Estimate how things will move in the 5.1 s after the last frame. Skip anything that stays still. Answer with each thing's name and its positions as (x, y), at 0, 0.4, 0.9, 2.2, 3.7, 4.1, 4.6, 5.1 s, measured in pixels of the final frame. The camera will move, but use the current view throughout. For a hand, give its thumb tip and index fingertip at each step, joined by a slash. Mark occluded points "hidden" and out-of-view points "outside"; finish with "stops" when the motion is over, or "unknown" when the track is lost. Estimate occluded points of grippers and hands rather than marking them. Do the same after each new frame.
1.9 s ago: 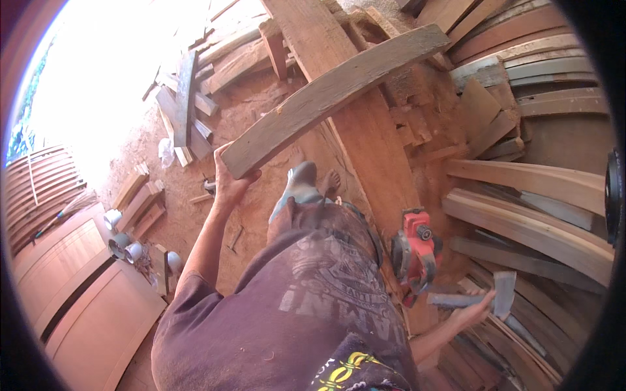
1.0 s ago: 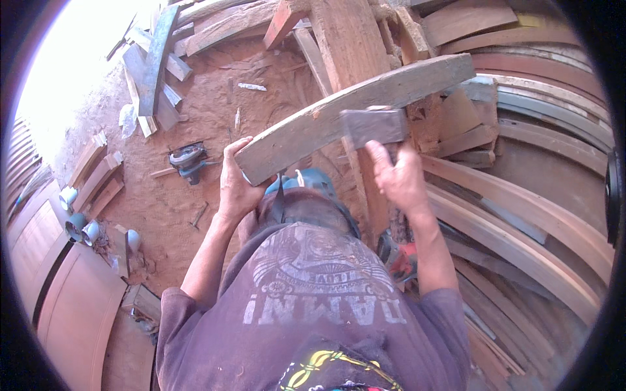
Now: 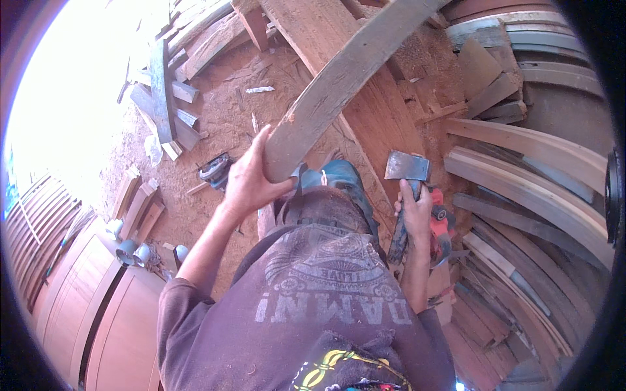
grey wooden plank: (342, 76) (354, 94) (355, 88) (339, 50) (312, 30) (347, 61) (359, 53) (359, 53)
hatchet with dark handle: (411, 184) (425, 192) (454, 241) (422, 292) (410, 295) (414, 308) (444, 296) (467, 304)
yellow and black screwdriver: hidden hidden hidden hidden (427, 282) (428, 249) (427, 205) (389, 172)
left hand: (292, 180)/(266, 124) (374, 179)/(329, 144) (340, 170)/(331, 130) (340, 126)/(386, 101) (340, 119)/(384, 100) (374, 175)/(411, 155) (428, 281)/(454, 283) (406, 217)/(432, 216)
right hand: (403, 179)/(403, 187) (416, 193)/(417, 196) (448, 240)/(450, 236) (420, 285)/(421, 294) (415, 285)/(415, 289) (421, 297)/(419, 299) (438, 292)/(453, 285) (445, 294)/(458, 280)

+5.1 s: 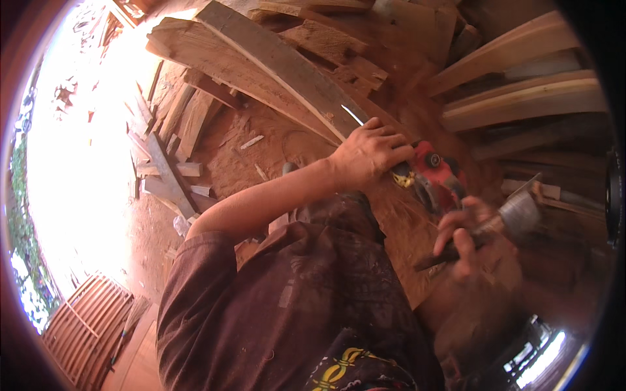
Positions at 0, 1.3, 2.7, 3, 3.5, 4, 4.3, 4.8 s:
hatchet with dark handle: (494, 227) (470, 207) (425, 211) (405, 193) (400, 192) (397, 178) (392, 177) (387, 176)
yellow and black screwdriver: (386, 156) (397, 143) (370, 146) (373, 141) (370, 147) (360, 138) (360, 140) (310, 75)
left hand: (388, 176)/(409, 160) (400, 142)/(402, 130) (382, 161)/(394, 146) (378, 160)/(388, 144) (377, 181)/(404, 129) (372, 174)/(402, 118) (368, 164)/(385, 138) (339, 78)/(336, 64)
right hand: (461, 228)/(469, 207) (446, 185)/(462, 185) (384, 198)/(389, 206) (377, 195)/(383, 199) (379, 194)/(385, 200) (372, 187)/(378, 179) (367, 185)/(376, 181) (362, 182)/(369, 186)

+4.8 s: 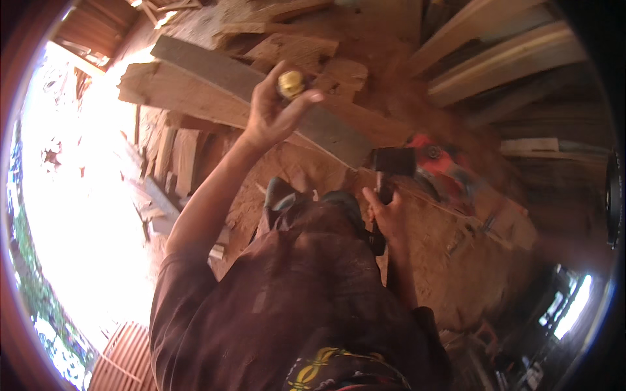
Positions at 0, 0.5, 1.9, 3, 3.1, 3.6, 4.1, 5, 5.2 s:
hatchet with dark handle: (388, 176) (477, 195) hidden hidden hidden (389, 166) (387, 160) (374, 159) (388, 155)
yellow and black screwdriver: (289, 90) (228, 128) (336, 124) (353, 127) (348, 127) (307, 84) (353, 126) (333, 75) (340, 75)
left hand: (321, 101)/(314, 86) (245, 114)/(245, 116) (363, 136)/(361, 121) (364, 132)/(367, 123) (362, 136)/(365, 128) (338, 91)/(331, 80) (373, 136)/(377, 114) (364, 71)/(354, 60) (369, 82)/(361, 66)
right hand: (366, 189)/(373, 189) (462, 195)/(462, 199) (469, 191)/(468, 191) (372, 178)/(386, 173) (369, 177)/(389, 171) (360, 166)/(366, 173) (358, 160)/(368, 170) (348, 166)/(359, 170) (371, 152)/(382, 156)

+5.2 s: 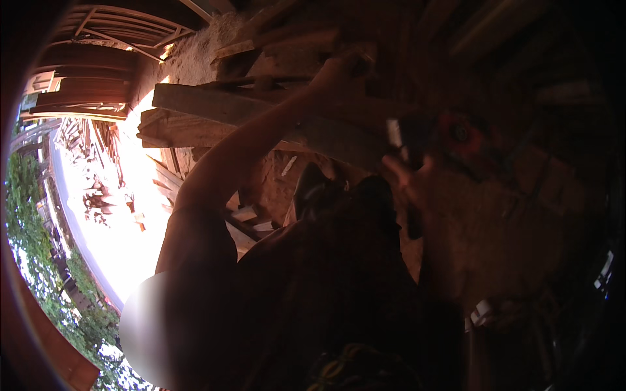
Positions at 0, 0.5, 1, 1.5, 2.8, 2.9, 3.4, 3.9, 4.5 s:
hatchet with dark handle: (411, 152) (423, 96) (402, 123) (404, 123) (392, 101) (401, 107) (531, 189) (521, 184) (522, 181)
yellow and black screwdriver: (342, 74) (353, 83) (347, 86) (348, 66) (356, 96) (376, 111) (310, 162) (328, 156) (357, 147)
left hand: (374, 75)/(363, 57) (371, 90)/(369, 67) (362, 101)/(364, 69) (382, 65)/(368, 54) (377, 105)/(374, 84) (395, 122)/(391, 95) (334, 167)/(324, 148) (359, 159)/(354, 122) (377, 146)/(374, 108)
right hand: (391, 153)/(405, 153) (392, 110)/(413, 105) (372, 135)/(390, 135) (374, 132)/(396, 129) (367, 128)/(384, 110) (371, 129)/(391, 116) (521, 176)/(523, 182) (513, 177)/(519, 174) (516, 182)/(521, 178)

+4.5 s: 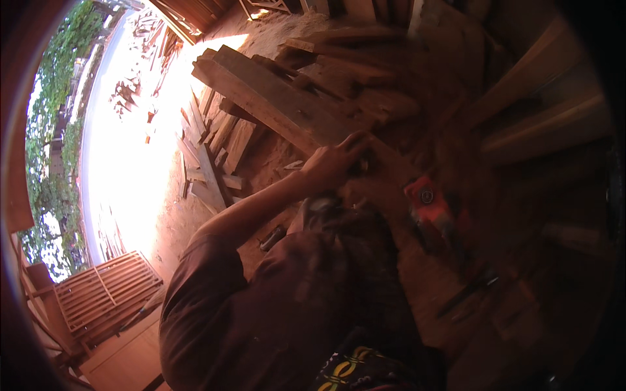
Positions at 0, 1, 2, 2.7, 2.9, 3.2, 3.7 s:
grey wooden plank: (279, 98) (294, 95) (283, 91) (270, 90) (275, 91) (282, 92) (278, 88)
yellow and black screwdriver: (337, 164) (258, 68) (263, 68) (252, 73) (254, 70) (259, 68) (259, 69)
red-handled pincers: hidden (378, 133) (389, 152) (387, 214) (389, 195) (368, 147) (394, 185)
left hand: (354, 173)/(368, 142) (273, 59)/(268, 49) (271, 67)/(267, 54) (258, 71)/(260, 60) (261, 68)/(261, 60) stops
right hand: (473, 285)/(480, 285) (387, 139)/(373, 108) (377, 119)/(382, 115) (386, 195)/(388, 180) (387, 186)/(389, 164) (355, 117)/(353, 96) (387, 161)/(389, 146)

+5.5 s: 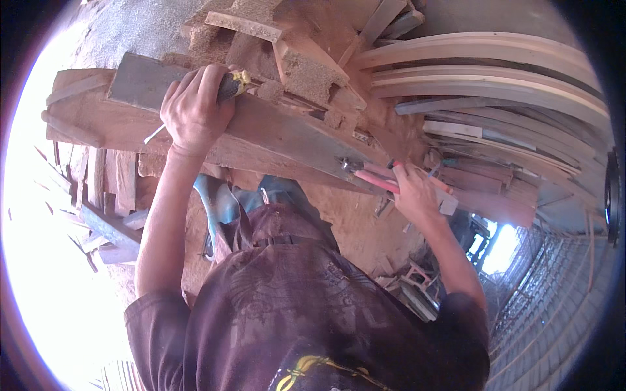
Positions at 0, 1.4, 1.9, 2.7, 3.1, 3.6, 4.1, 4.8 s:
grey wooden plank: (264, 127) (241, 125) (237, 99) (260, 113) (261, 110) (259, 110) (270, 116) (271, 115)
yellow and black screwdriver: (213, 94) (164, 90) (172, 69) (215, 80) (207, 80) (191, 76) (200, 77) (199, 79)
red-handled pincers: (377, 176) (338, 166) (340, 145) (372, 160) (373, 145) (365, 155) (373, 150) (373, 152)
left hand: (222, 83)/(221, 73) (182, 71)/(175, 57) (193, 58)/(183, 45) (238, 70)/(231, 62) (240, 67)/(229, 60) (211, 62)/(208, 53) (217, 66)/(213, 52) (213, 69)/(214, 57)
right hand: (394, 182)/(398, 169) (355, 179)/(362, 169) (349, 158)/(356, 155) (378, 171)/(386, 162) (385, 156)/(389, 145) (380, 166)/(380, 155) (400, 153)/(399, 140) (389, 160)/(386, 147)

